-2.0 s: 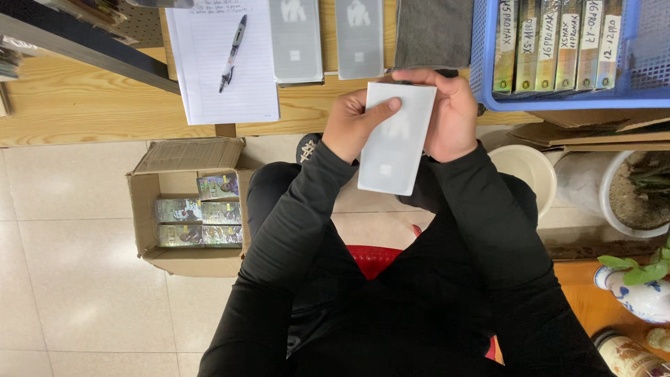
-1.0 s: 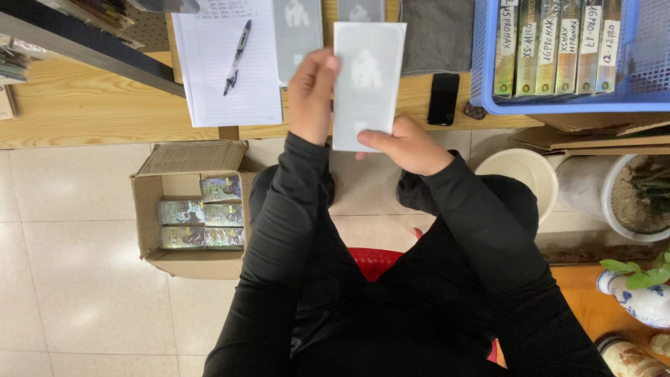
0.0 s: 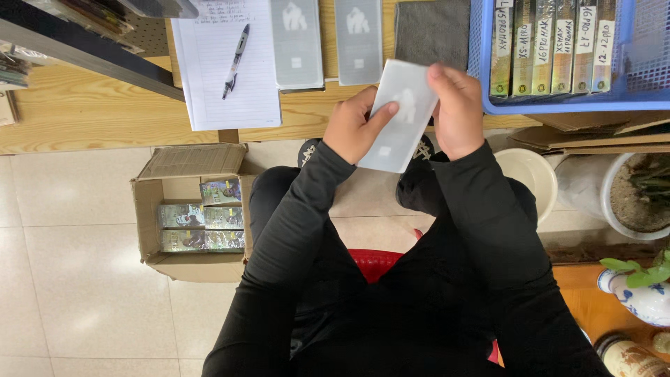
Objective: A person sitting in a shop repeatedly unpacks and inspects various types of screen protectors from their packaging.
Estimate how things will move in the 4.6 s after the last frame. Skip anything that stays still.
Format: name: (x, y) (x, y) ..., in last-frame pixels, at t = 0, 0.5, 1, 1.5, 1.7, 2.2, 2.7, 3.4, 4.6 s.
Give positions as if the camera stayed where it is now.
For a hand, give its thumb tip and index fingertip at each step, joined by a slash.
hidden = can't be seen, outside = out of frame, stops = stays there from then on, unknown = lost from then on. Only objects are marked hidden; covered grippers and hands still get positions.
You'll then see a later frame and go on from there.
screen protector in white sleeve: (399, 115) (374, 141) (313, 107) (364, 64) (327, 38) (301, 36) (307, 38) stops
white translucent sleeve: (358, 38) (358, 38) (358, 38) (358, 38) (358, 38) (358, 38) (358, 38) (365, 47) (407, 115)
left hand: (393, 101)/(382, 115) (379, 80)/(386, 83) (296, 37)/(314, 44) (354, 78)/(344, 55) (316, 53)/(281, 21) (302, 55)/(290, 39) (333, 60)/(336, 61) (357, 85)/(358, 94) (330, 62)/(399, 77)
right hand: (437, 72)/(419, 80) (400, 89)/(399, 96) (359, 138)/(359, 154) (381, 101)/(378, 125) (376, 112)/(373, 123) (362, 136)/(362, 140) (363, 145)/(378, 148) (375, 136)/(379, 140) (356, 144)/(357, 149)

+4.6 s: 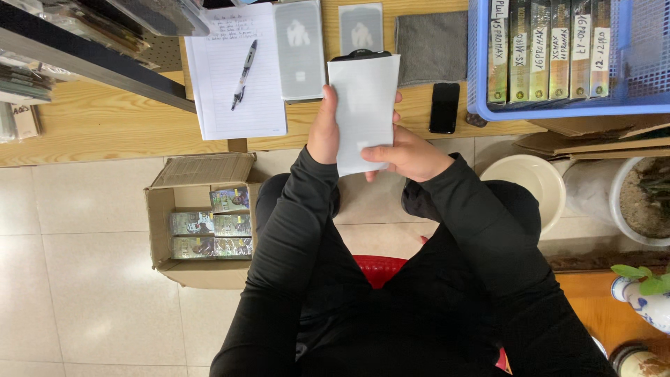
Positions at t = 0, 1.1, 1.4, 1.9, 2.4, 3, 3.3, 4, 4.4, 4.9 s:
white translucent sleeve: (363, 113) (343, 105) (383, 140) (409, 179) (409, 179) (384, 203) (363, 180) (350, 156) (334, 148) (316, 153)
black glass screen protector: (361, 55) (322, 32) (391, 66) (462, 92) (489, 80) (402, 136) (394, 146) (379, 132) (361, 120) (332, 106)
left hand: (328, 74)/(394, 87) (302, 77)/(363, 67) (359, 102)/(376, 97) (403, 144)/(453, 159) (406, 143)/(452, 155) (375, 109)/(435, 125) (365, 104)/(428, 125) (349, 95)/(403, 98) (331, 83)/(378, 74) (291, 75)/(346, 67)
right hand: (356, 151)/(357, 155) (363, 163)/(365, 177) (432, 88)/(398, 86) (532, 58)/(471, 29) (558, 49)/(512, 20) (437, 79)/(402, 68) (424, 91)/(393, 84) (407, 122)/(396, 72) (375, 160)/(355, 111) (356, 206)/(328, 164)

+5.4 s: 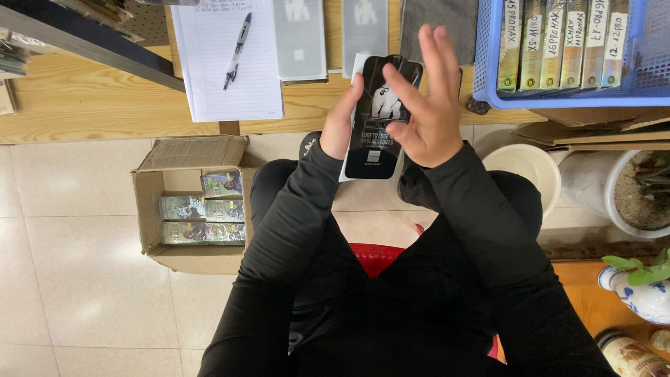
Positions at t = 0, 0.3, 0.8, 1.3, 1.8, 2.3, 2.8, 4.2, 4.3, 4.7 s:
white translucent sleeve: (351, 126) (330, 126) (315, 132) (346, 138) (332, 122) (354, 64) (388, 88) (343, 159) (346, 161) (347, 140)
black glass screen protector: (382, 117) (358, 103) (336, 91) (377, 121) (363, 103) (372, 113) (392, 134) (352, 87) (350, 88) (322, 77)
left hand: (360, 75)/(394, 66) (324, 58)/(363, 51) (293, 50)/(357, 52) (362, 75)/(402, 89) (332, 58)/(378, 59) (349, 70)/(388, 64) (386, 93)/(418, 118) (313, 55)/(368, 40) (310, 58)/(366, 47) (273, 54)/(329, 30)
right hand: (392, 129)/(387, 68) (360, 171)/(336, 118) (344, 204)/(314, 163) (395, 141)/(371, 87) (365, 186)/(343, 134) (372, 173)/(341, 125) (407, 135)/(396, 74) (398, 121)/(382, 72) (400, 121)/(379, 72) (391, 138)/(360, 101)

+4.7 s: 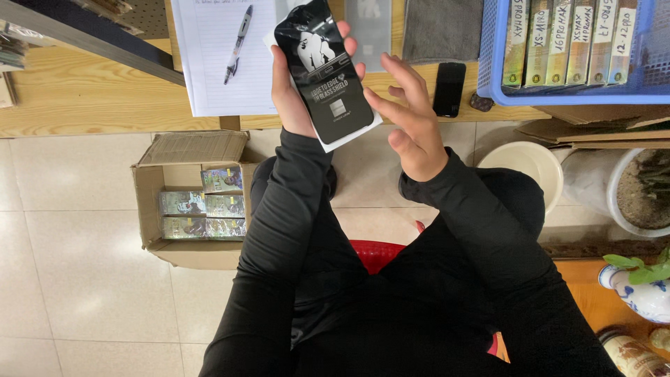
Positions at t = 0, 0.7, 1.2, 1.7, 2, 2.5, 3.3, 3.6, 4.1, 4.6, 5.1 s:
white translucent sleeve: (350, 136) (330, 122) (342, 126) (336, 126) (326, 116) (336, 99) (381, 112) (380, 89) (361, 88) (372, 91) (373, 93)
black glass screen protector: (325, 71) (328, 71) (315, 69) (326, 70) (334, 74) (353, 84) (396, 115) (394, 103) (436, 99) (431, 111) (428, 110)
left hand: (275, 48)/(333, 24) (278, 47)/(296, 16) (259, 50)/(285, 15) (273, 47)/(292, 15) (286, 44)/(304, 15) (335, 49)/(335, 16) (413, 117)/(408, 52) (418, 112)/(386, 36) (381, 76)/(366, 34) (392, 82)/(381, 42) (390, 77)/(389, 61)
right hand: (395, 134)/(364, 96) (367, 179)/(341, 130) (391, 147)/(376, 92) (373, 172)/(355, 121) (373, 183)/(348, 134) (376, 168)/(350, 125) (434, 88)/(419, 55) (432, 78)/(421, 60) (493, 51)/(436, 27) (487, 68)/(425, 45) (483, 61)/(422, 43)

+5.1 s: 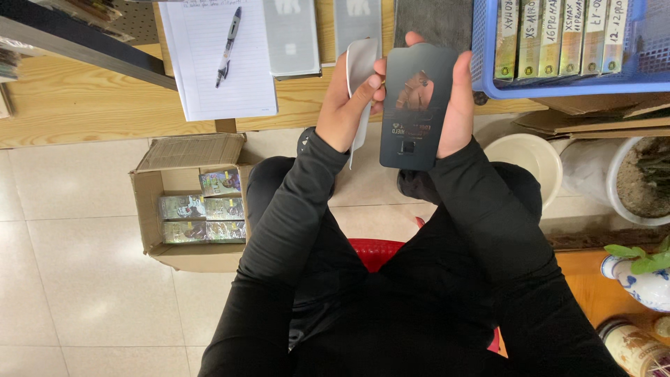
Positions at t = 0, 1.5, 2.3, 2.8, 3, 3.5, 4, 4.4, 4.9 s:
white translucent sleeve: (361, 92) (362, 93) (372, 77) (372, 161) stops
black glass screen protector: (417, 107) (414, 107) (405, 95) (378, 89) (366, 84) (371, 90) (373, 95) (372, 91) (372, 88)
left hand: (378, 76)/(376, 59) (374, 75)/(373, 55) (388, 85)/(374, 42) (344, 73)/(402, 72) (325, 66)/(395, 64) (328, 73)/(402, 87) (332, 77)/(402, 85) (333, 71)/(401, 80) (332, 68)/(401, 76)
right hand: (469, 56)/(408, 40) (460, 67)/(405, 44) (443, 60)/(427, 24) (437, 63)/(426, 26) (432, 65)/(413, 34) (411, 87)/(404, 97) (410, 91)/(406, 110) (409, 85)/(387, 97) (407, 81)/(403, 108)

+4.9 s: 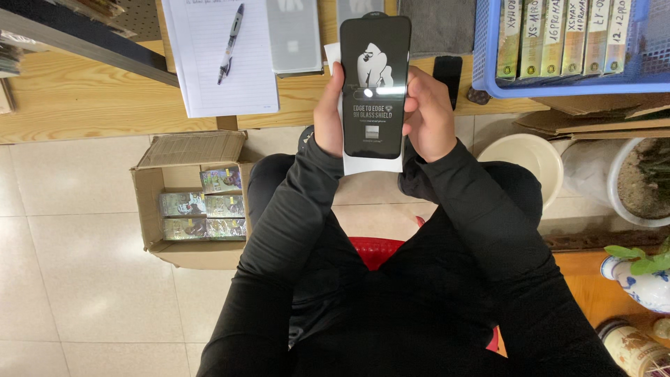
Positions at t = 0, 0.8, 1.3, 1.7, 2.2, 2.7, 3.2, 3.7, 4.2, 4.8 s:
white translucent sleeve: (372, 163) (396, 85) (386, 78) (388, 88) (390, 106) (374, 98) (353, 85) (399, 115) (385, 127) (319, 79)
black glass screen protector: (375, 86) (413, 68) (496, 52) (462, 52) (400, 53) hidden hidden hidden hidden hidden
left hand: (335, 65)/(404, 74) (396, 96)/(412, 65) (384, 84)/(384, 82) (387, 89)/(390, 76) (396, 89)/(393, 81) (377, 73)/(376, 64) (313, 39)/(326, 62) (397, 83)/(387, 92) (378, 75)/(380, 96) (273, 33)/(285, 48)
right hand: (410, 79)/(406, 106) (407, 74)/(423, 28) (574, 46)/outside (508, 36)/(524, 4) (407, 80)/(411, 40) (385, 94)/(391, 60) (357, 140)/(357, 156) (416, 67)/(404, 91) (431, 54)/(415, 90) (358, 122)/(358, 147)

